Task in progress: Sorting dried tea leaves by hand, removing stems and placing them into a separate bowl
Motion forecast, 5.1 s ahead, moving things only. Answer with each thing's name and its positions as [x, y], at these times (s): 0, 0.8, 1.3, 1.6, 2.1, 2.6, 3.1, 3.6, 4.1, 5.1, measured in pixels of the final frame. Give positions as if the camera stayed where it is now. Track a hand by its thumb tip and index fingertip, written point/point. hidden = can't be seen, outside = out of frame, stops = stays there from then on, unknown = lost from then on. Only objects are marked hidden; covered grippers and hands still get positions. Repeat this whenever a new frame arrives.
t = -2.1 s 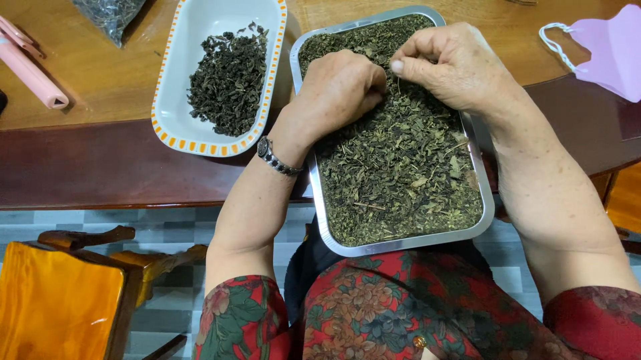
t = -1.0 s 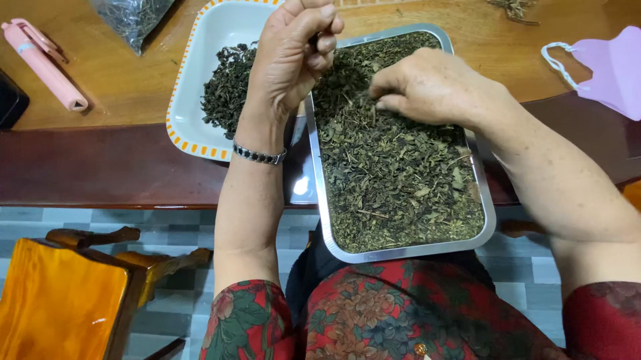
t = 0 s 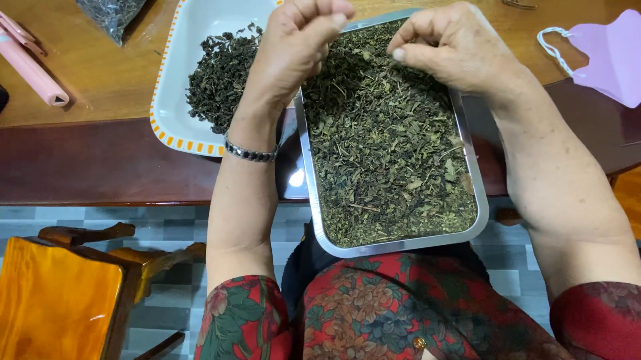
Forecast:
left hand: [344, 20]/[353, 16] [358, 38]/[362, 35] [389, 81]/[421, 69] [358, 92]/[378, 93] [344, 58]/[365, 61] [348, 50]/[357, 44] [351, 53]/[356, 50] [372, 71]/[376, 62] [380, 87]/[372, 85] [374, 75]/[377, 69]
right hand: [394, 60]/[390, 61] [389, 73]/[388, 71] [429, 18]/[428, 29] [444, 30]/[430, 26] [406, 86]/[393, 80] [406, 82]/[403, 77] [401, 86]/[396, 77] [408, 41]/[417, 45] [425, 35]/[415, 32] [399, 84]/[399, 83]

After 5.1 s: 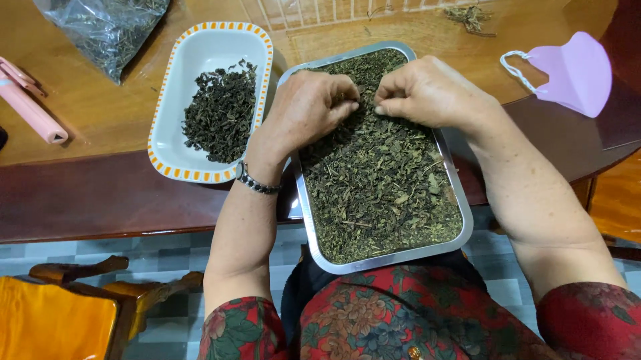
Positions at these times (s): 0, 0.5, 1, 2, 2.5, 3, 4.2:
small clump of dark tea leaves: hidden hidden hidden [310, 77] [291, 72] [299, 73] hidden
left hand: [354, 104]/[356, 99] [354, 102]/[354, 103] [337, 75]/[333, 78] [322, 47]/[330, 65] [300, 38]/[308, 60] [311, 46]/[317, 62] [342, 67]/[350, 78]
right hand: [378, 111]/[378, 110] [381, 79]/[379, 90] [386, 84]/[392, 82] [371, 86]/[379, 94] [407, 100]/[406, 100] [391, 123]/[380, 103] [375, 80]/[383, 90]

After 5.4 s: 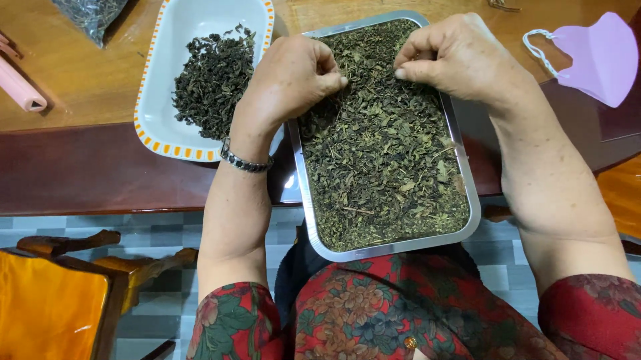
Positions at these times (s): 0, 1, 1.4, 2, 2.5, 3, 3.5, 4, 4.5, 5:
left hand: [345, 83]/[333, 87] [362, 72]/[366, 68] [362, 78]/[365, 71] [355, 62]/[351, 57] [350, 59]/[343, 60] [354, 53]/[341, 58] [352, 48]/[344, 54] [345, 21]/[336, 35] [332, 14]/[329, 33] [362, 51]/[348, 78]
right hand: [399, 75]/[397, 71] [413, 32]/[418, 36] [435, 37]/[422, 30] [457, 131]/[453, 132] [417, 113]/[393, 110] [403, 70]/[395, 69] [380, 90]/[359, 76] [385, 65]/[384, 61] [379, 74]/[379, 80] [367, 100]/[366, 100]

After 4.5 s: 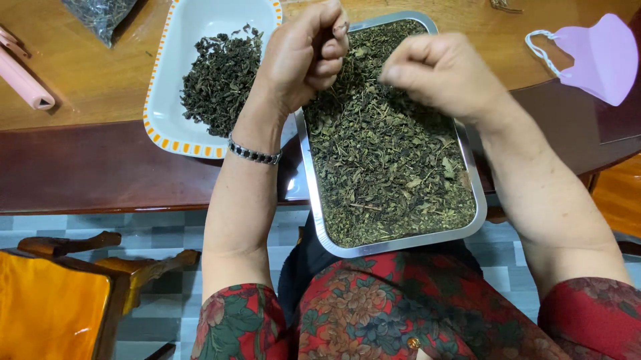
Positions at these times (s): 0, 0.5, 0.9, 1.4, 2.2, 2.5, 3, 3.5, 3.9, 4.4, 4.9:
bunch of dark tea leaves and stems: hidden hidden [426, 85] [437, 68] hidden hidden hidden [441, 75] [437, 79] hidden hidden
left hand: [340, 14]/[337, 32] [368, 50]/[354, 77] [374, 116]/[370, 102] [371, 91]/[367, 86] [338, 24]/[339, 33] [340, 16]/[337, 40] [336, 11]/[332, 32] [380, 65]/[380, 62] [356, 66]/[368, 60] [366, 68]/[372, 62] [378, 83]/[381, 82]
right hand: [385, 73]/[384, 78] [372, 99]/[371, 99] [397, 61]/[400, 61] [421, 40]/[412, 52] [373, 86]/[372, 86] [398, 70]/[393, 65] [390, 91]/[388, 85] [413, 55]/[416, 48] [406, 54]/[412, 58] [405, 50]/[414, 56] [404, 55]/[408, 59]

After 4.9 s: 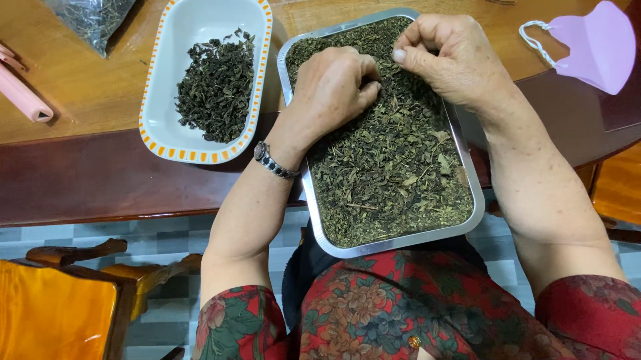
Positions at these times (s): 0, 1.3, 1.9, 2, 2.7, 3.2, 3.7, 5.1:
small clump of dark tea leaves: hidden hidden [320, 43] [310, 40] [296, 36] [291, 33] [286, 26] hidden
left hand: [370, 84]/[373, 82] [365, 61]/[355, 70] [327, 17]/[332, 35] [319, 9]/[323, 31] [309, 3]/[311, 24] [305, 7]/[305, 22] outside/[297, 12] [157, 54]/[124, 30]
right hand: [395, 56]/[399, 59] [380, 93]/[384, 85] [421, 29]/[400, 49] [401, 36]/[398, 57] [367, 83]/[370, 84] [367, 89]/[362, 86] [379, 65]/[382, 64] outside

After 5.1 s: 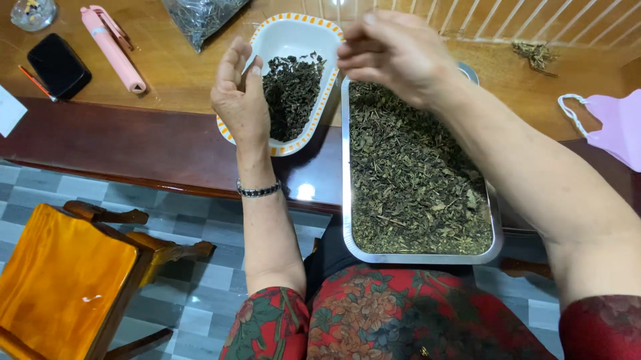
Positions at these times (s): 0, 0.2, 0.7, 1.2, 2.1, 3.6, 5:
left hand: [256, 63]/[238, 41] [259, 72]/[232, 49] [199, 125]/[187, 118] [359, 137]/[361, 117] [403, 118]/[415, 92] [417, 130]/[418, 119] [402, 117]/[405, 115]
right hand: [362, 20]/[346, 36] [432, 16]/[421, 29] [442, 56]/[438, 59] [437, 78]/[432, 77] [444, 65]/[437, 64] [435, 94]/[434, 87] [439, 119]/[438, 117]

